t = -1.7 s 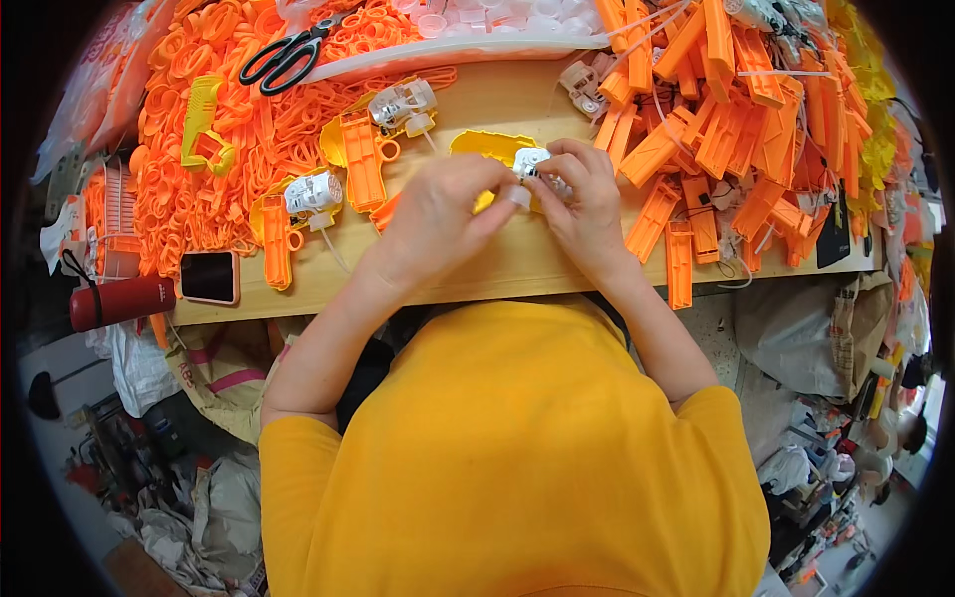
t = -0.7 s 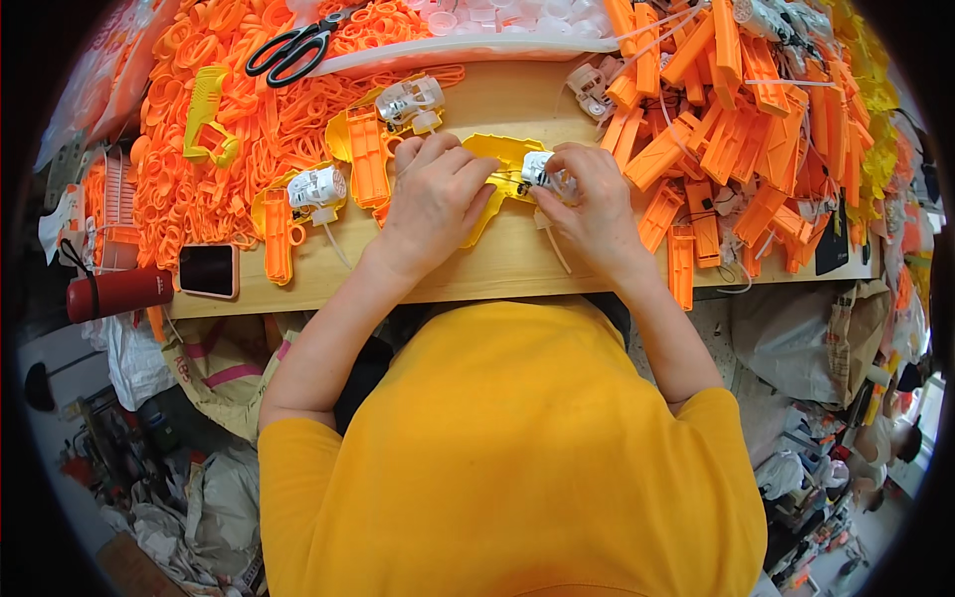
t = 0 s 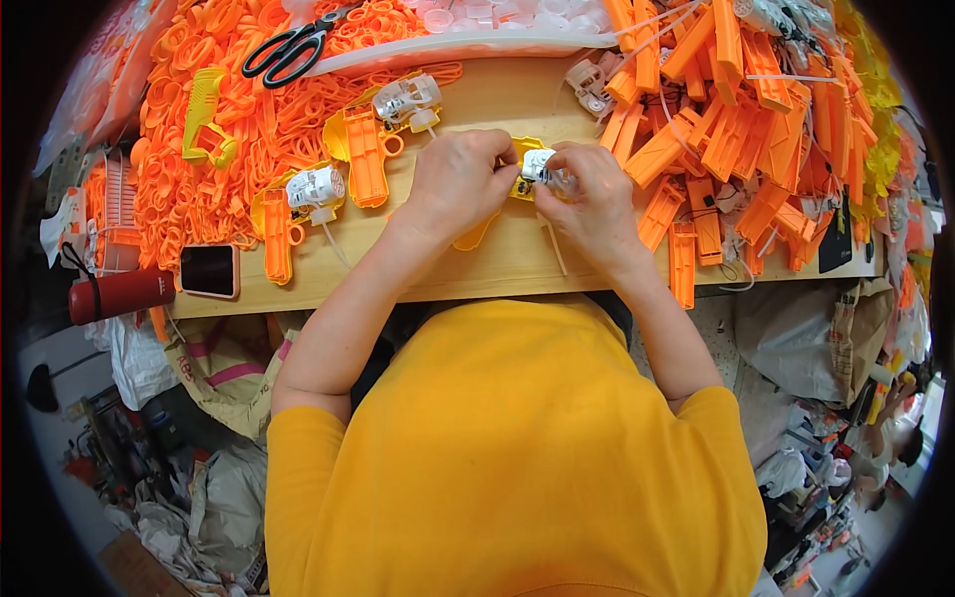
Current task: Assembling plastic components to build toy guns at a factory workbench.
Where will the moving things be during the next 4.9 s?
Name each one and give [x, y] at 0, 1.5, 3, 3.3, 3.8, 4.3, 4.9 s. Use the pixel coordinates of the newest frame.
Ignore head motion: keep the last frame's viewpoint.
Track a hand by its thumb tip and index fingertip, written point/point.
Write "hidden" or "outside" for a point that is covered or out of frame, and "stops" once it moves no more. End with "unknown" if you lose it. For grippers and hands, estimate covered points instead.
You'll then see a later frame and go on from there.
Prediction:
yellow toy gun shell half (inner side open): [515, 167] [498, 163] [497, 149] [482, 147] [477, 142] [466, 140] [466, 140]
white motor mechanism: [548, 169] [549, 173] [515, 155] [506, 151] [507, 146] [509, 147] [510, 138]
orange battery compartment: hidden [454, 180] [475, 163] [461, 165] [470, 155] [461, 175] [461, 175]
white cap with tube: [545, 219] [538, 223] [526, 203] [518, 198] [499, 197] [505, 190] [504, 161]
left hand: [511, 168]/[504, 162] [453, 202]/[452, 141] [475, 185]/[465, 138] [467, 183]/[453, 139] [484, 205]/[489, 172] [501, 197]/[499, 177] [496, 167]/[500, 146]
right hand: [545, 186]/[557, 166] [543, 189]/[555, 174] [521, 170]/[508, 136] [521, 167]/[500, 136] [547, 178]/[504, 140] stops

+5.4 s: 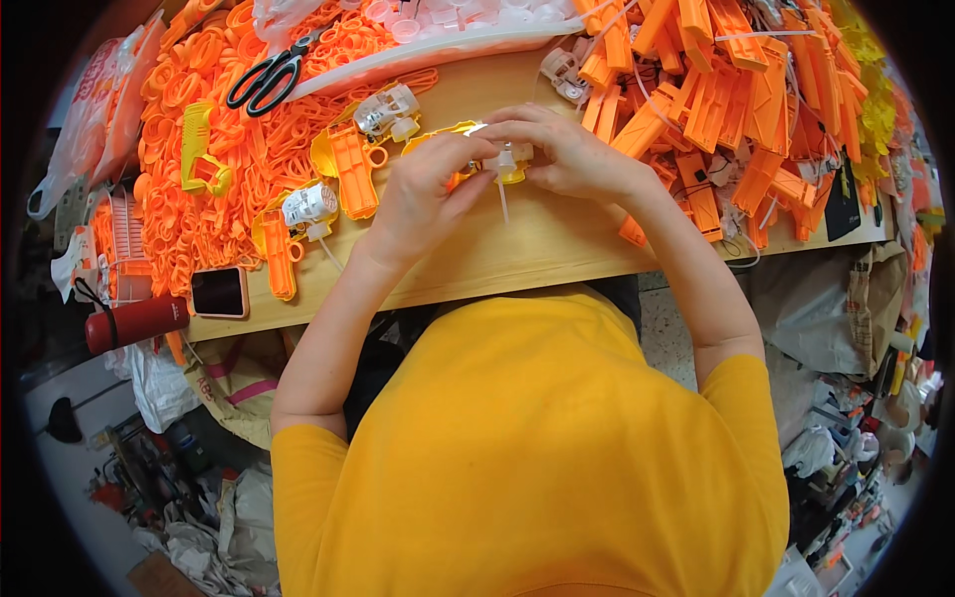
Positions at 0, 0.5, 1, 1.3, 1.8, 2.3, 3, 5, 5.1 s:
orange ring trigger: hidden hidden hidden hidden hidden hidden [381, 71] [481, 189] [481, 189]
left hand: [489, 172]/[491, 155] [497, 180]/[518, 159] [493, 186]/[514, 164] [498, 180]/[521, 168] [511, 200]/[517, 184] [338, 28]/[340, 23] [382, 82]/[372, 80] outside outside
right hand: [528, 168]/[481, 136] [524, 167]/[485, 136] [526, 167]/[484, 139] [524, 165]/[487, 137] [534, 177]/[484, 148] [536, 175]/[482, 147] [548, 164]/[488, 139] stops

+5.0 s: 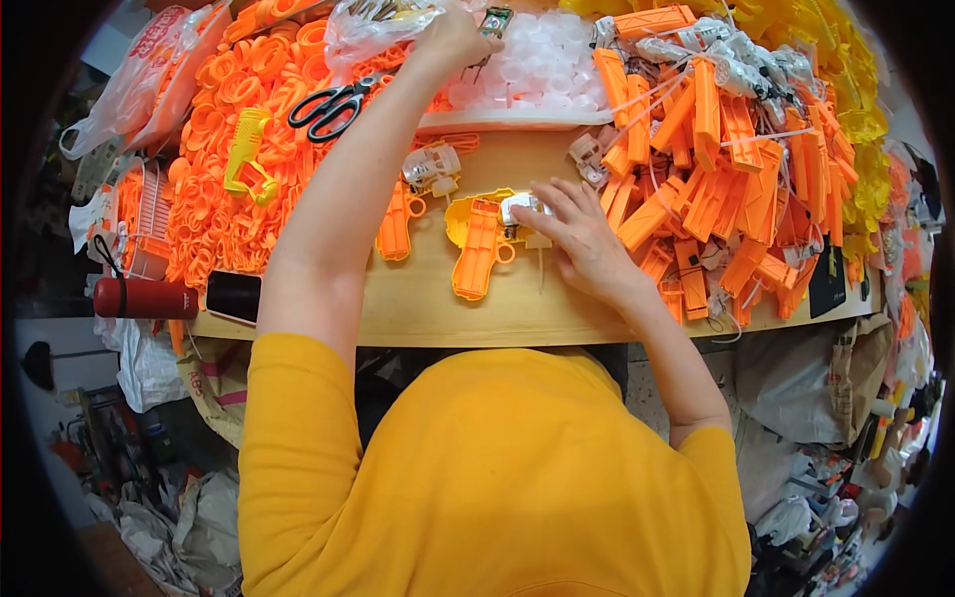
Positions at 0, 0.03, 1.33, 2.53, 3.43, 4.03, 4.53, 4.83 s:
white motor mechanism: [521, 209] [521, 209] [521, 209] [521, 209] [521, 209] [521, 209] [540, 223] [551, 232]
dark green battery pack: [494, 24] [493, 26] [475, 136] [492, 31] [487, 60] stops
yellow toy gun cover half with vents: [248, 152] [248, 152] [248, 152] [248, 152] [232, 138] [507, 216] stops
left hand: [496, 47]/[471, 40] [498, 49]/[474, 42] [519, 162]/[482, 148] [503, 43]/[488, 25] [250, 147]/[212, 136] [491, 247]/[488, 191] stops
right hand: [565, 245]/[522, 210] [569, 241]/[525, 207] [505, 269]/[520, 260] [493, 292]/[505, 264] [524, 271]/[536, 246] [561, 245]/[557, 225] stops

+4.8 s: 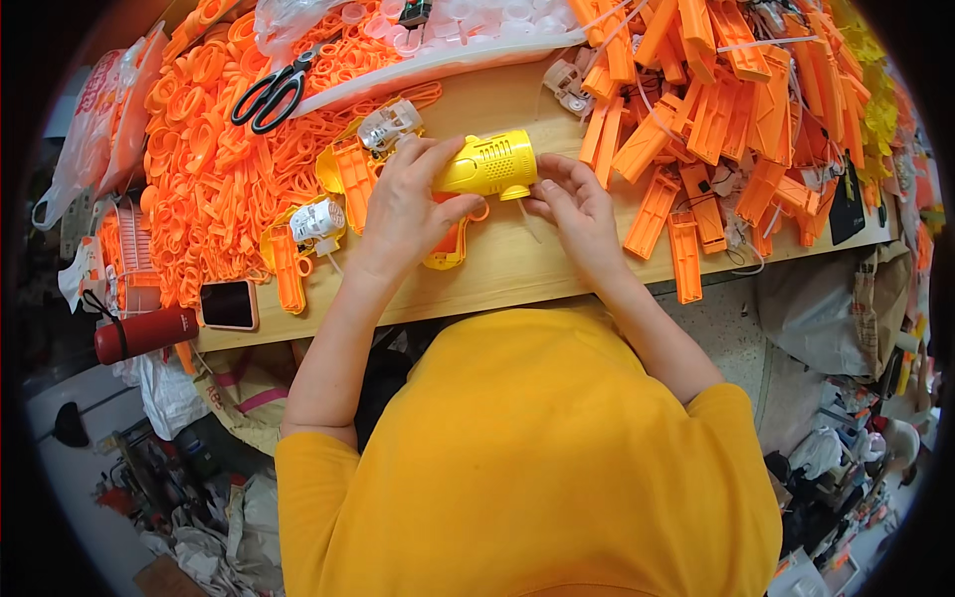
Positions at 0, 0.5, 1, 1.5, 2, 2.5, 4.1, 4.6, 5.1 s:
yellow toy gun shell half (inner side open): [439, 263] [495, 149] [514, 162] [515, 158] [523, 164] [519, 158] [546, 180] [554, 180] [554, 171]
white motor mechanism: [534, 173] [546, 189] [541, 206] [550, 202] [562, 214] [587, 217] hidden hidden hidden
yellow toy gun cover half with vents: [483, 166] [490, 185] [486, 197] [490, 193] [506, 196] [521, 197] [549, 229] [553, 230] [550, 214]
left hand: [472, 201]/[457, 144] [483, 220]/[466, 156] [487, 226]/[456, 166] [492, 224]/[456, 163] [495, 224]/[467, 167] [503, 217]/[486, 172] [504, 268]/[442, 222] [507, 265]/[446, 222] [507, 252]/[460, 204]
right hand: [542, 182]/[540, 158] [488, 217]/[535, 143] [489, 232]/[544, 146] [544, 226]/[552, 141] [486, 227]/[552, 156] [506, 227]/[561, 155] [573, 260]/[602, 160] [583, 257]/[608, 158] [576, 242]/[609, 156]

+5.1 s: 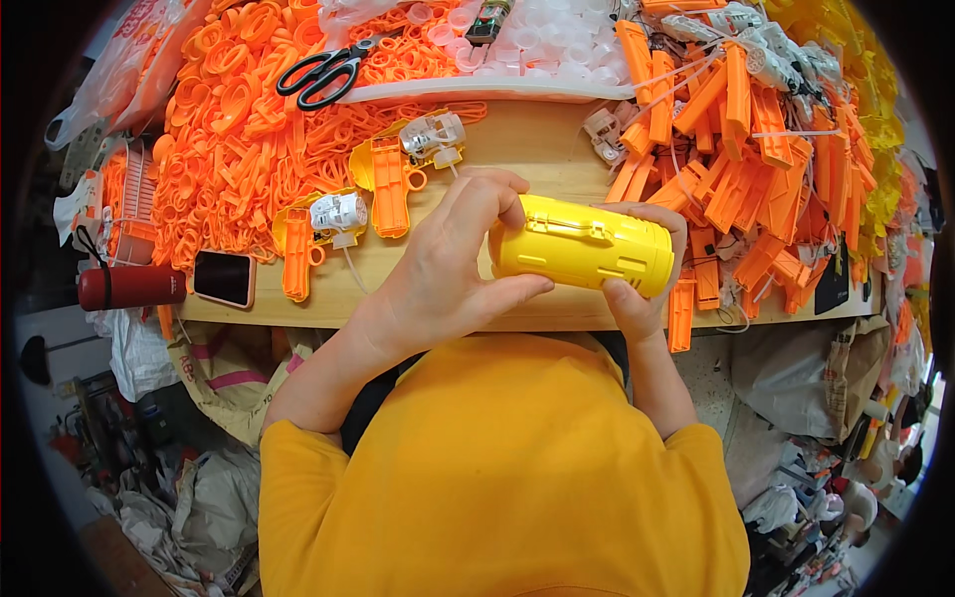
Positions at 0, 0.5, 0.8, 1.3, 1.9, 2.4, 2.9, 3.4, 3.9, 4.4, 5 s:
yellow toy gun shell half (inner side open): [585, 213] [591, 204] [585, 211] [592, 211] [581, 210] [577, 220] [570, 209] [579, 210] [579, 206] [537, 189] [530, 199]
white motor mechanism: hidden hidden [658, 253] hidden hidden hidden [659, 234] [655, 240] [650, 246] [584, 229] [554, 241]
yellow toy gun cover half with vents: [579, 254] [584, 241] [575, 248] [580, 247] [575, 248] [562, 256] [564, 253] [561, 253] [568, 251] [528, 227] [499, 234]
left hand: [536, 282]/[507, 229] [535, 263]/[525, 200] [523, 271]/[520, 209] [537, 262]/[525, 207] [541, 270]/[535, 195] [552, 281]/[557, 202] [558, 285]/[539, 191] [557, 284]/[539, 193] [558, 267]/[554, 198] [476, 213]/[494, 182] [463, 206]/[488, 186]
right hand: [598, 283]/[639, 211] [607, 265]/[644, 206] [598, 266]/[629, 205] [597, 269]/[641, 215] [595, 269]/[632, 210] [575, 287]/[622, 212] [598, 257]/[667, 201] [592, 250]/[652, 217] [588, 242]/[647, 219] [507, 222]/[629, 169] [486, 256]/[563, 186]

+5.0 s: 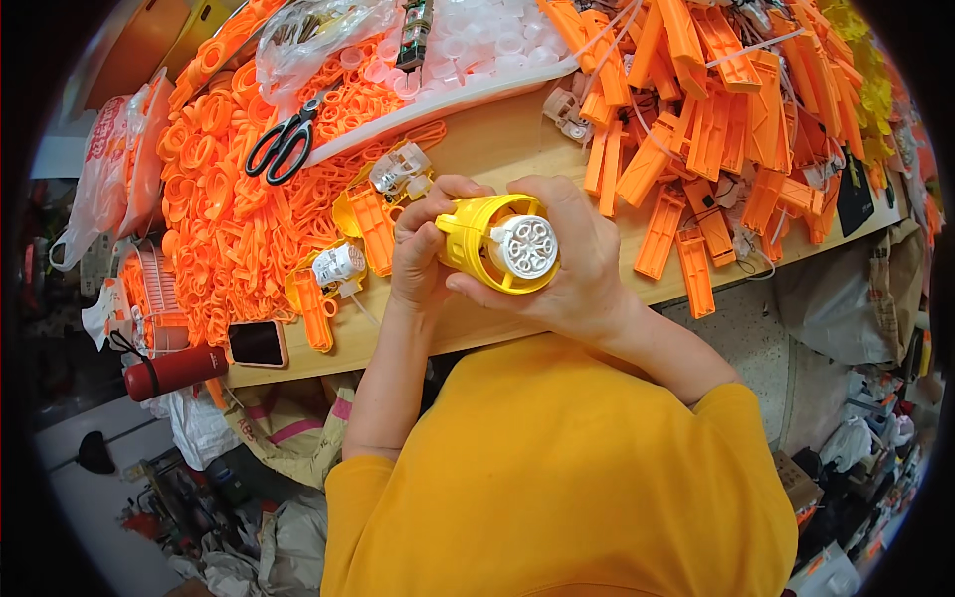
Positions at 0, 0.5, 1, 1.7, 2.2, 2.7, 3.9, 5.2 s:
yellow toy gun shell half (inner side open): [489, 210] [472, 244] [497, 173] [483, 167] [482, 173] [533, 149] [505, 182] [517, 251]
white motor mechanism: [525, 245] [508, 306] [557, 191] hidden hidden hidden hidden [557, 286]
orange battery compartment: hidden hidden [479, 268] [462, 197] [455, 216] [466, 174] hidden [472, 197]
white cap with tube: hidden hidden hidden [527, 252] [486, 301] hidden hidden [516, 265]
orange ring trigger: hidden hidden hidden [488, 230] [465, 255] [498, 213] hidden [490, 229]
yellow toy gun cover half with vents: [469, 254] [448, 282] [491, 211] [511, 207] [508, 235] [551, 207] [514, 227] [529, 224]
left hand: [431, 235]/[450, 209] [415, 269]/[429, 244] [455, 187]/[467, 181] [348, 182]/[442, 176] [345, 187]/[419, 178] [434, 207]/[424, 179] [373, 152]/[432, 161] [470, 218]/[458, 173]
right hand: [461, 278]/[511, 190] [449, 313]/[501, 229] [489, 225]/[520, 168] [544, 174]/[497, 193] [518, 274]/[480, 246] [520, 254]/[549, 177] [504, 245]/[525, 190] [539, 211]/[500, 240]

